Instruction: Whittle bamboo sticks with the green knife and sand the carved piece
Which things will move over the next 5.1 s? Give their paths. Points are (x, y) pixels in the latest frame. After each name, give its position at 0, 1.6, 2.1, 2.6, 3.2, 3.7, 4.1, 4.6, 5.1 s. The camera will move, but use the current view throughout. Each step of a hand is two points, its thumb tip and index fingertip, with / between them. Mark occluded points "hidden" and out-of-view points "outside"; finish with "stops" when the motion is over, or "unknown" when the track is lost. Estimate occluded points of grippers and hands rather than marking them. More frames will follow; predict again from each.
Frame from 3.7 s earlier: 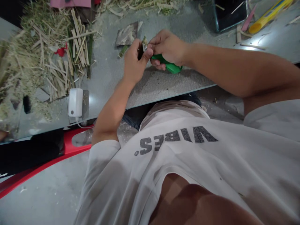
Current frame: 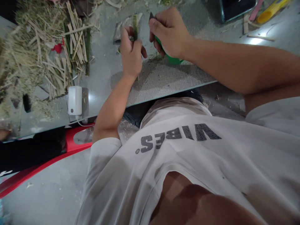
green utility knife: (163, 47) (169, 52) (168, 55) (168, 55) (165, 56) (167, 55) (165, 56) stops
green bamboo stick with carved tip: (135, 35) hidden hidden hidden (144, 39) (146, 42) stops
right hand: (148, 26)/(154, 45) (152, 59)/(157, 58) (148, 58)/(156, 57) (152, 61)/(159, 59) (146, 52)/(155, 53) (149, 60)/(154, 58) (147, 52)/(153, 56) (148, 54)/(154, 58) (146, 54)/(154, 55)

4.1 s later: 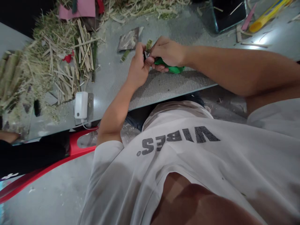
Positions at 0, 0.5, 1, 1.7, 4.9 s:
green bamboo stick with carved tip: (146, 52) (146, 54) (145, 52) (144, 52) (137, 46)
left hand: (151, 60)/(147, 56) (151, 62)/(147, 56) (150, 61)/(143, 55) (147, 62)/(143, 53) (142, 45)/(138, 47)

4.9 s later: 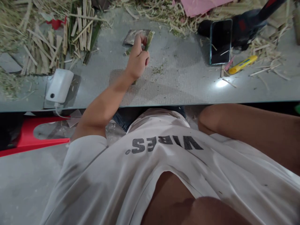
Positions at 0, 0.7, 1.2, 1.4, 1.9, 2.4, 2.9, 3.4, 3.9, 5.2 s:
green utility knife: hidden (173, 57) (174, 63) (172, 67) (172, 69) (170, 71) (170, 70) (167, 72) stops
green bamboo stick with carved tip: (147, 46) (150, 61) (151, 58) (149, 58) (156, 55) (155, 55) (156, 56) (153, 53) (155, 53) (156, 51)
left hand: (152, 47)/(147, 48) (161, 53)/(152, 52) (161, 49)/(155, 49) (162, 46)/(151, 49) (169, 54)/(155, 53) (166, 48)/(155, 54) (167, 51)/(155, 56) (160, 53)/(152, 54) (160, 53)/(152, 57) (159, 50)/(153, 56)

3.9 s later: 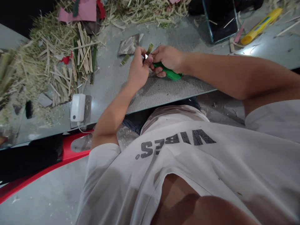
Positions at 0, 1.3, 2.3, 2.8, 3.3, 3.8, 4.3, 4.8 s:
left hand: (152, 53)/(145, 59) (149, 51)/(146, 57) (151, 56)/(147, 57) (148, 52)/(144, 56) (144, 53)/(143, 56) (149, 58)/(146, 56) (146, 57)/(145, 55) (146, 55)/(147, 55)
right hand: (148, 66)/(151, 63) (144, 65)/(152, 63) (147, 68)/(153, 65) (143, 61)/(152, 64) (144, 67)/(151, 64) (146, 67)/(155, 66) (141, 56)/(153, 64) (139, 59)/(152, 65)

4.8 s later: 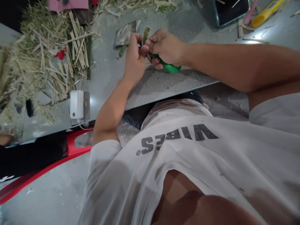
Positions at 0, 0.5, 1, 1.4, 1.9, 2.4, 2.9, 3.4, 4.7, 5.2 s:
left hand: (143, 45)/(144, 45) (143, 45)/(143, 46) (141, 48)/(144, 46) (145, 45)/(145, 45) (147, 53)/(144, 45) (146, 51)/(146, 47) (148, 54)/(144, 49) (145, 45)/(139, 48) (147, 47)/(142, 46) (146, 52)/(143, 49)
right hand: (135, 50)/(150, 56) (135, 49)/(150, 56) (141, 60)/(151, 58) (136, 50)/(151, 57) (140, 57)/(153, 59) (137, 53)/(152, 56) (144, 62)/(152, 58) (137, 46)/(152, 54) (149, 60)/(151, 60) (149, 62)/(151, 57)

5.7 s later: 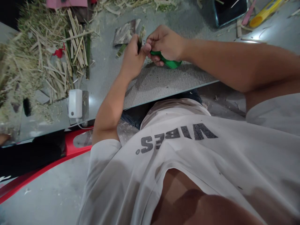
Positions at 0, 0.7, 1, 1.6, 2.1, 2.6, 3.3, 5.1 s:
green utility knife: (162, 58) (163, 58) (162, 58) (163, 58) (164, 58) (164, 58) (159, 59) (171, 50)
green bamboo stick with carved tip: (140, 43) (142, 43) (141, 42) (143, 43) (143, 42) (143, 42) (140, 43) (147, 34)
left hand: (145, 49)/(140, 49) (146, 45)/(142, 51) (146, 42)/(141, 51) (149, 44)/(145, 50) unknown
right hand: (143, 58)/(152, 55) (145, 59)/(151, 55) (140, 57)/(153, 53) (149, 61)/(151, 57) (148, 62)/(152, 57) (147, 62)/(151, 56) (136, 53)/(152, 52) (151, 23)/(157, 20)

